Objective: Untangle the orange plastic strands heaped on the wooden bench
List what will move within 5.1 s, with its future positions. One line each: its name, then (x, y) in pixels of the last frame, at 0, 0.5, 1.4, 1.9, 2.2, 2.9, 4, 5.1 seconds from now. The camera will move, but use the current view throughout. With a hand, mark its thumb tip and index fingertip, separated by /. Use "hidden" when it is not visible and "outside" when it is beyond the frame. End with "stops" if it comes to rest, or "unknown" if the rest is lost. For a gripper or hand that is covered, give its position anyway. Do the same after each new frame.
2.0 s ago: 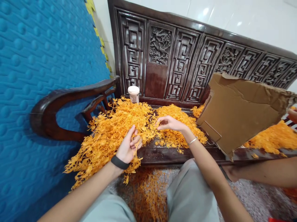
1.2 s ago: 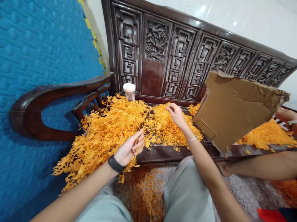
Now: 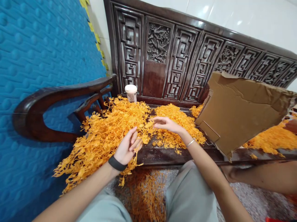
orange plastic branching strand: (142, 134) (143, 134) (153, 147) (142, 133) (141, 131) (149, 129) (143, 133) (139, 134)
left hand: (137, 128)/(132, 143) (137, 128)/(131, 143) (155, 137)/(144, 154) (140, 125)/(132, 142) (138, 124)/(131, 140) (150, 125)/(144, 139) (140, 125)/(133, 141) (136, 124)/(130, 139)
right hand: (154, 126)/(149, 122) (159, 116)/(160, 119) (187, 104)/(186, 107) (168, 109)/(164, 113) (154, 128)/(149, 121) (164, 107)/(161, 106) (171, 110)/(173, 106) (149, 134)/(148, 133)

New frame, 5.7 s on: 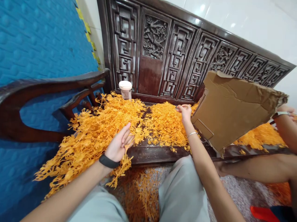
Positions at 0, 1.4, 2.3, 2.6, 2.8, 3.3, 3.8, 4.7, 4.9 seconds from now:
orange plastic branching strand: (135, 134) (138, 131) (147, 130) (147, 132) (148, 132) (143, 139) (139, 132) (144, 127) (150, 129)
left hand: (131, 124)/(124, 141) (134, 122)/(128, 139) (148, 123)/(140, 138) (148, 121)/(143, 136) (149, 121)/(144, 136) (144, 131)/(135, 148) (138, 123)/(131, 138) (143, 124)/(136, 137) (152, 126)/(144, 140)
right hand: (179, 105)/(182, 105) (144, 128)/(146, 126) (158, 108)/(160, 111) (159, 104)/(161, 108) (162, 102)/(164, 106) (171, 106)/(171, 105) (169, 108)/(169, 107) (163, 109)/(163, 110) (168, 106)/(168, 107)

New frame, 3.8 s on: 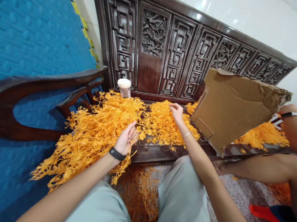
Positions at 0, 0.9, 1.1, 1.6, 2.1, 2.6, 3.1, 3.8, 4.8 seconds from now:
orange plastic branching strand: (137, 131) (142, 126) (149, 128) (139, 143) (134, 137) (135, 131) (137, 127) (142, 124) (134, 142)
left hand: (136, 122)/(128, 137) (142, 122)/(134, 136) (150, 125)/(142, 139) (141, 126)/(132, 143) (130, 122)/(122, 139) (128, 122)/(122, 136) (128, 120)/(122, 133) (137, 116)/(131, 129) (130, 134)/(120, 151)
right hand: (169, 106)/(168, 105) (162, 107)/(162, 108) (167, 104)/(167, 106) (179, 103)/(182, 102) (172, 106)/(174, 101) (151, 135)/(142, 124) (153, 110)/(150, 111) (163, 101)/(160, 101) (175, 103)/(175, 102)

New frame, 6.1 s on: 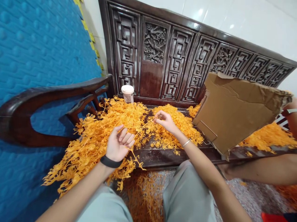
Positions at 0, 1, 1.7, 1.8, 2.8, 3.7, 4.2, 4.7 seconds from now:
orange plastic branching strand: (138, 136) (140, 139) (139, 136) (139, 135) (145, 130) (143, 135) (130, 148) (125, 143)
left hand: (124, 126)/(117, 140) (129, 129)/(121, 145) (130, 127)/(124, 142) (131, 127)/(124, 142) (136, 121)/(131, 135) (135, 122)/(129, 139) (113, 131)/(106, 152) (101, 125)/(99, 146)
right hand: (155, 120)/(156, 119) (177, 108)/(179, 104) (143, 135)/(143, 130) (145, 131)/(144, 130) (159, 113)/(158, 118) (167, 104)/(165, 108) (173, 111)/(176, 108) (144, 139)/(140, 137)

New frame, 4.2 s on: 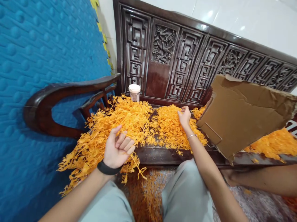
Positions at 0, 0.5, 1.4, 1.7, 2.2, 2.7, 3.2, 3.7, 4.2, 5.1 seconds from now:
orange plastic branching strand: (135, 143) (131, 139) (134, 131) (135, 132) (145, 134) (151, 130) (150, 131) (129, 156) (137, 115) (152, 139)
left hand: (121, 127)/(113, 146) (110, 119)/(108, 139) (114, 121)/(109, 137) (114, 121)/(109, 137) (134, 124)/(128, 139) (139, 119)/(134, 134) (138, 121)/(132, 137) (103, 137)/(96, 166) (120, 102)/(117, 126) (147, 128)/(138, 145)
right hand: (178, 111)/(180, 109) (149, 136)/(145, 135) (160, 123)/(162, 124) (162, 121)/(161, 123) (166, 111)/(166, 113) (170, 104)/(169, 106) (182, 100)/(180, 102) (182, 109)/(182, 107) (168, 112)/(156, 124) (168, 121)/(169, 123)

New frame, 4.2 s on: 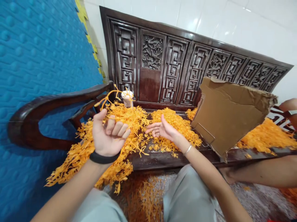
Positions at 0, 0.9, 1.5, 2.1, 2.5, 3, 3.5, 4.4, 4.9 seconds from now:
orange plastic branching strand: (126, 122) (145, 144) (142, 138) (135, 136) (138, 135) (143, 135) (138, 134) (145, 144) (146, 148)
left hand: (108, 110)/(106, 134) (139, 134)/(130, 151) (135, 129)/(128, 145) (122, 123)/(117, 139) (126, 123)/(121, 139) (132, 124)/(127, 139) (123, 121)/(118, 136) (139, 135)/(138, 150) (134, 133)/(148, 147)
right hand: (159, 116)/(148, 129) (160, 125)/(162, 126) (168, 113)/(167, 116) (157, 119)/(156, 125) (147, 125)/(143, 132) (149, 128)/(147, 127) (157, 128)/(155, 127) (175, 115)/(175, 113) (160, 120)/(158, 117)

